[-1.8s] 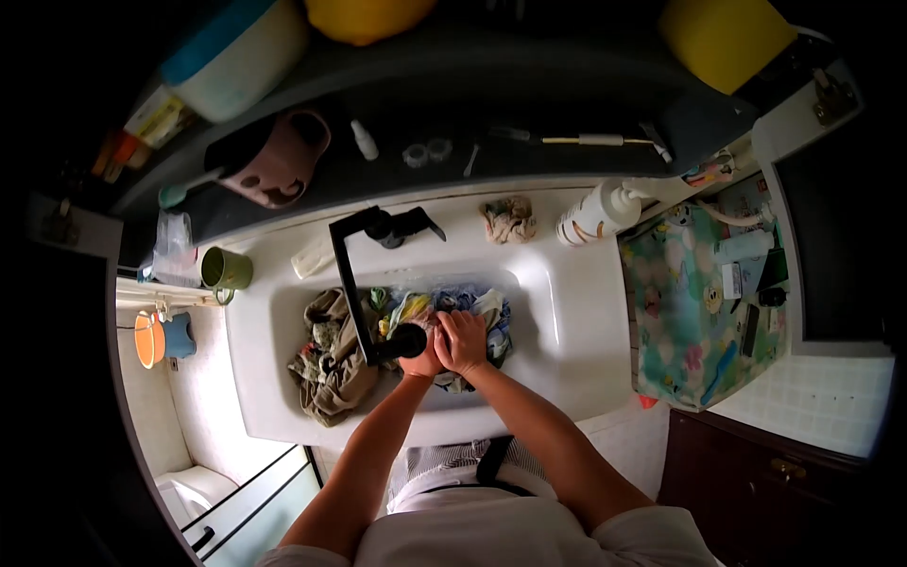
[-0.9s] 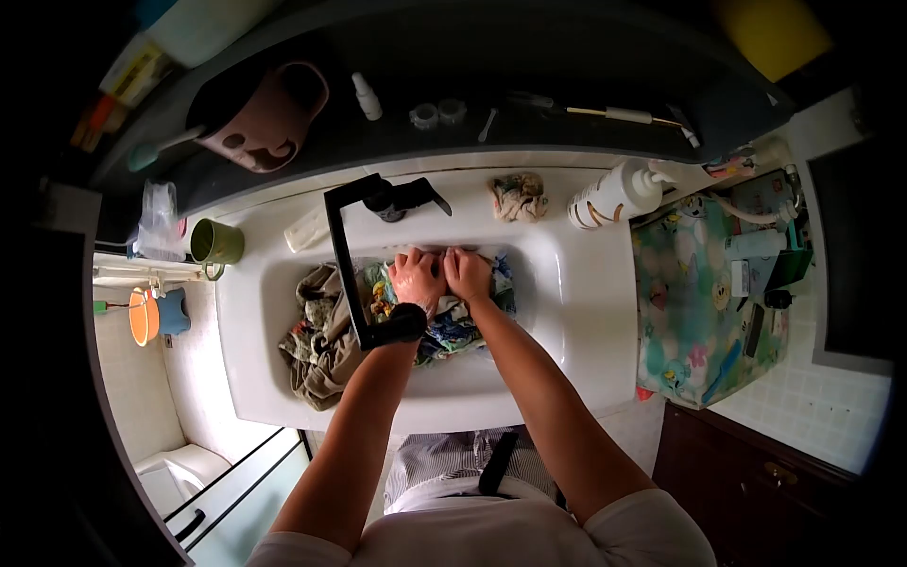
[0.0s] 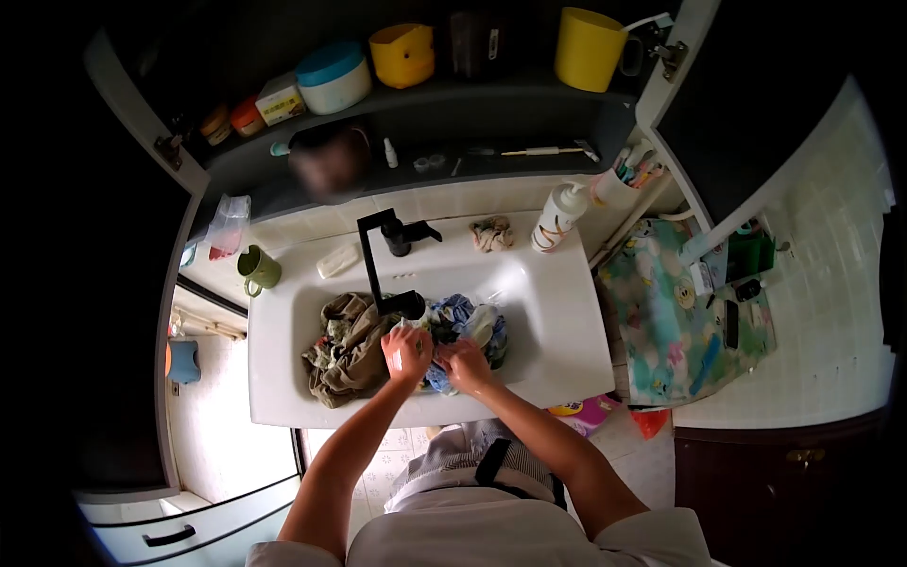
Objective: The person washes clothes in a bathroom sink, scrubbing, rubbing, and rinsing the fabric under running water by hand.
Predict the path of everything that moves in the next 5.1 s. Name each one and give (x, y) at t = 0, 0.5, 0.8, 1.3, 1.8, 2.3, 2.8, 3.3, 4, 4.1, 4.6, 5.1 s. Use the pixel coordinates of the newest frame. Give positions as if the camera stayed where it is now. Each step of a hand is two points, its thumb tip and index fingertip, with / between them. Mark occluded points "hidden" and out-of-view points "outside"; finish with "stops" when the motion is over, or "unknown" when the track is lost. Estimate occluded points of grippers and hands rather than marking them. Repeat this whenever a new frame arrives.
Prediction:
bundle of wet blue and multicolored clothes: (453, 340) (456, 338) (448, 335) (447, 336) (453, 320) (450, 324) (448, 334) (444, 333) (458, 333) (453, 336) (443, 321) (444, 325)
left hand: (423, 341)/(424, 335) (440, 331)/(428, 317) (421, 347)/(424, 331) (420, 329)/(410, 323) (434, 309)/(423, 297) (420, 297)/(410, 293) (414, 317)/(410, 312) (417, 372)/(416, 364) (423, 331)/(416, 332) (422, 337)/(416, 332) (435, 331)/(422, 313) (422, 316)/(410, 299)
right hand: (441, 361)/(440, 354) (445, 389)/(440, 366) (461, 372)/(446, 350) (437, 288)/(446, 288) (439, 313)/(444, 298) (432, 301)/(437, 294) (427, 284)/(438, 277) (421, 332)/(432, 335) (439, 323)/(446, 321) (439, 316)/(449, 298) (442, 316)/(445, 302) (432, 299)/(436, 297)

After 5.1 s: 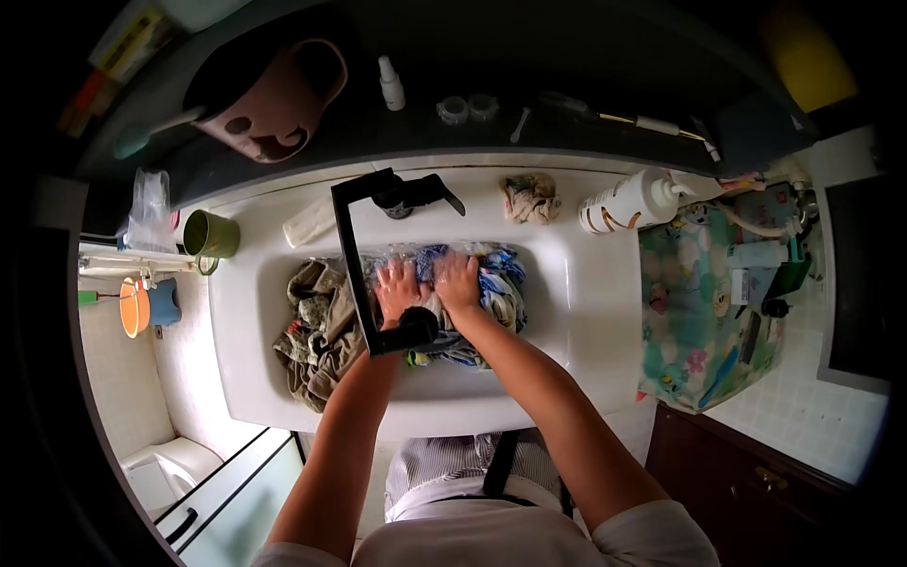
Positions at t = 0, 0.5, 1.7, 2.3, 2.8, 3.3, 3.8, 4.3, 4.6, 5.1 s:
bundle of wet blue and multicolored clothes: (451, 303) (454, 311) (459, 322) (462, 310) (460, 315) (449, 327) (450, 367) (454, 357) (447, 355) (447, 318)
left hand: (423, 289)/(408, 265) (416, 330)/(409, 316) (455, 321)/(441, 291) (440, 297)/(434, 279) (441, 298)/(434, 279) (460, 362)/(429, 326) (386, 392)/(380, 377) (461, 327)/(452, 302) (431, 341)/(425, 321) (445, 327)/(446, 303)
right hand: (437, 270)/(443, 267) (383, 291)/(403, 261) (456, 296)/(477, 291) (452, 275)/(462, 267) (480, 272)/(515, 252) (466, 312)/(477, 307) (434, 413)/(439, 410) (433, 405)/(440, 401) (442, 316)/(458, 304) (451, 316)/(462, 287)

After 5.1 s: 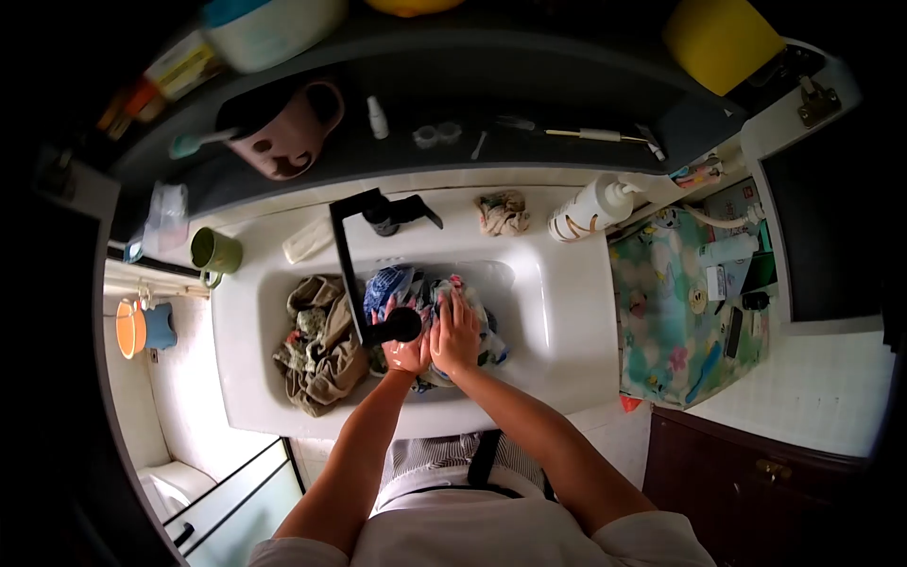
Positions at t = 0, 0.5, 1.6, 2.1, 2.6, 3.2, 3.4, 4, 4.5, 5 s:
bundle of wet blue and multicolored clothes: (432, 323) (427, 310) (433, 334) (435, 338) (433, 330) (436, 310) (436, 313) (429, 328) (432, 348) (434, 355)
left hand: (431, 332)/(430, 309) (431, 314)/(427, 283) (407, 372)/(404, 368) (414, 331)/(401, 307) (420, 322)/(411, 308) (406, 274)/(400, 272) (407, 271)/(399, 271) (418, 338)/(414, 329) (414, 358)/(410, 358) (435, 338)/(433, 322)
right hand: (436, 322)/(445, 295) (441, 286)/(443, 274) (386, 313)/(385, 288) (437, 383)/(415, 373) (426, 321)/(429, 303) (416, 272)/(425, 272) (417, 268)/(425, 272) (393, 287)/(398, 277) (419, 360)/(426, 359) (438, 358)/(441, 353)

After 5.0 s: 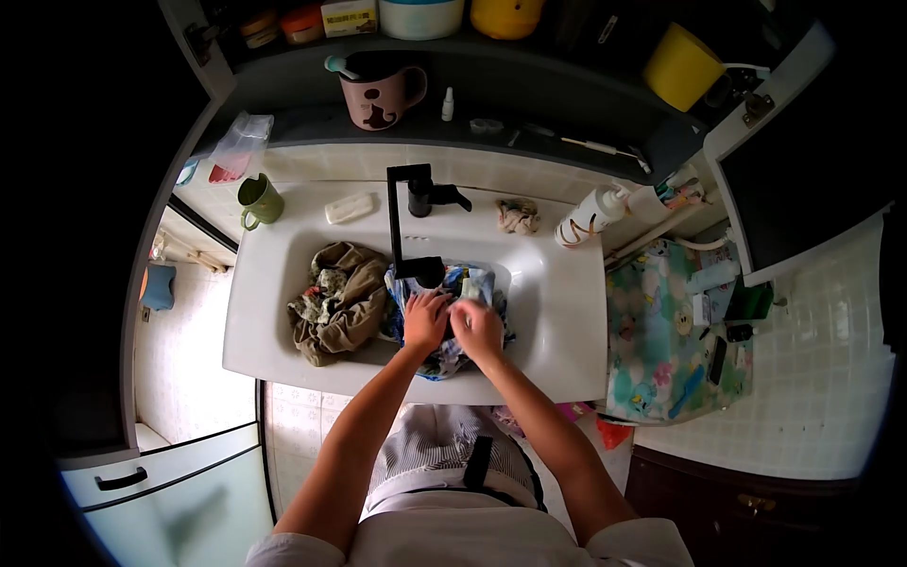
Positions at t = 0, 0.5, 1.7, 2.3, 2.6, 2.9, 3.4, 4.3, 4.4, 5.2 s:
bundle of wet blue and multicolored clothes: (445, 318) (447, 308) (447, 307) (449, 313) (447, 317) (456, 316) (456, 309) (455, 301) (453, 305) (447, 310)
left hand: (446, 307)/(446, 294) (437, 308)/(438, 299) (430, 276)/(415, 260) (429, 353)/(431, 336) (429, 360)/(431, 342) (438, 297)/(421, 285) (440, 301)/(431, 296) (436, 271)/(423, 261) (437, 265)/(425, 257) (414, 312)/(410, 319)
right hand: (451, 312)/(454, 310) (442, 295)/(448, 288) (446, 274)/(453, 278) (398, 308)/(410, 273) (430, 308)/(420, 289) (496, 339)/(487, 316) (453, 289)/(468, 274) (446, 258)/(456, 253) (452, 269)/(459, 256) (484, 292)/(490, 280)

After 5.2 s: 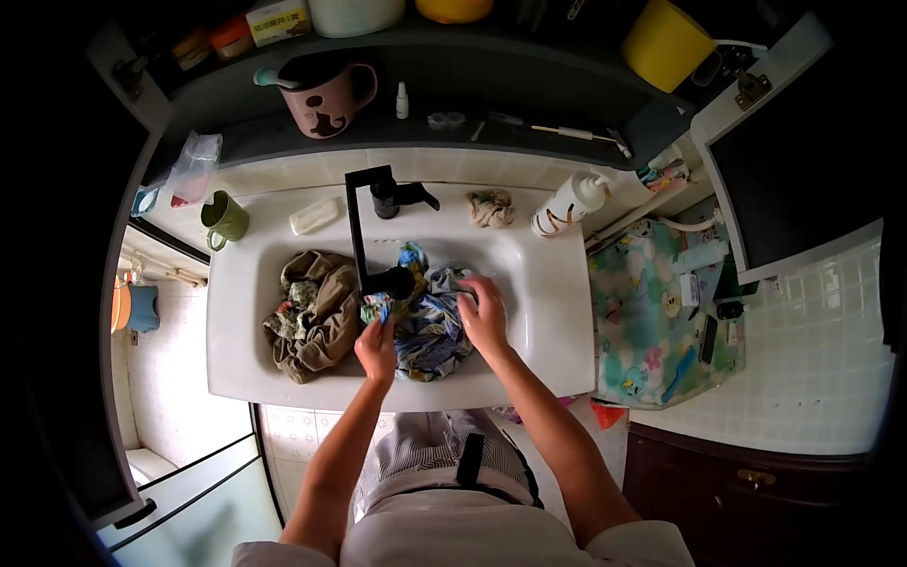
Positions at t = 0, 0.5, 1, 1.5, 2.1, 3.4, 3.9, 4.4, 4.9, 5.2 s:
bundle of wet blue and multicolored clothes: (422, 318) (414, 322) (435, 323) (430, 314) (431, 301) (424, 310) (424, 320) (414, 331) (427, 324) (431, 314)
left hand: (389, 321)/(386, 329) (376, 381)/(373, 377) (388, 320)/(389, 305) (418, 308)/(420, 294) (413, 287)/(409, 276) (391, 359)/(389, 362) (394, 350)/(392, 364) (402, 347)/(405, 362) (372, 341)/(367, 356) (401, 305)/(388, 295)
right hand: (458, 297)/(464, 283) (383, 304)/(391, 290) (450, 349)/(459, 365) (427, 294)/(433, 290) (418, 280)/(424, 275) (390, 286)/(397, 282) (427, 334)/(440, 351) (453, 289)/(451, 309) (504, 304)/(506, 324) (461, 299)/(484, 278)

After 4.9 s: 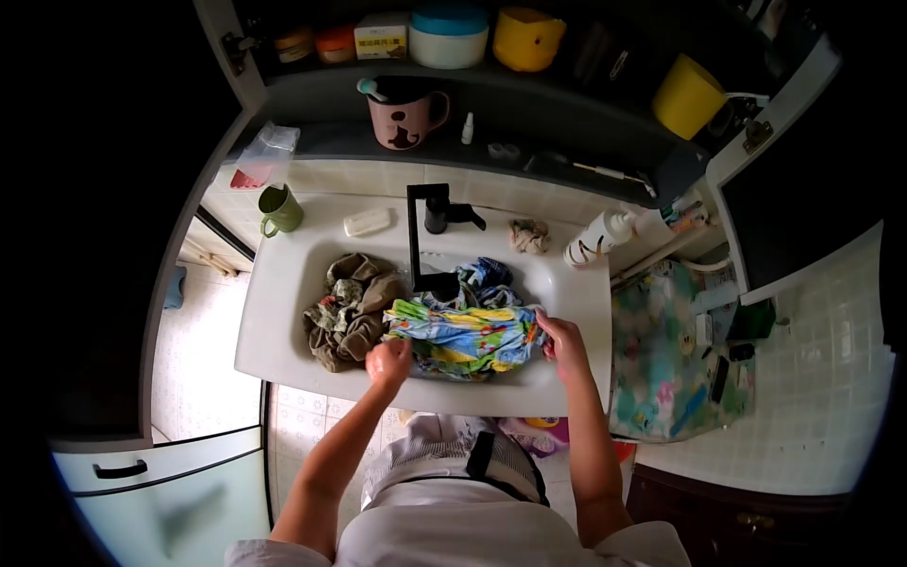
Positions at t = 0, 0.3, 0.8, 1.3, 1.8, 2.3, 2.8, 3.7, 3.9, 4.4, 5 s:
bundle of wet blue and multicolored clothes: (465, 329) (467, 323) (466, 317) (463, 317) (460, 319) (455, 319) (454, 324) (455, 336) (450, 340) (449, 347) (461, 322)
left hand: (409, 341)/(401, 355) (442, 310)/(431, 301) (451, 307)/(445, 280) (446, 308)/(439, 285) (448, 312)/(441, 285) (447, 370)/(440, 339) (440, 365)/(436, 344) (475, 317)/(472, 303) (459, 327)/(456, 317) (444, 300)/(437, 305) (453, 309)/(459, 294)
right hand: (537, 314)/(537, 333) (496, 312)/(519, 296) (473, 303)/(484, 285) (468, 299)/(480, 288) (470, 301)/(483, 283) (474, 291)/(504, 269) (468, 310)/(485, 312) (443, 349)/(442, 352) (487, 279)/(488, 285) (445, 319)/(463, 305) (455, 323)/(466, 302)

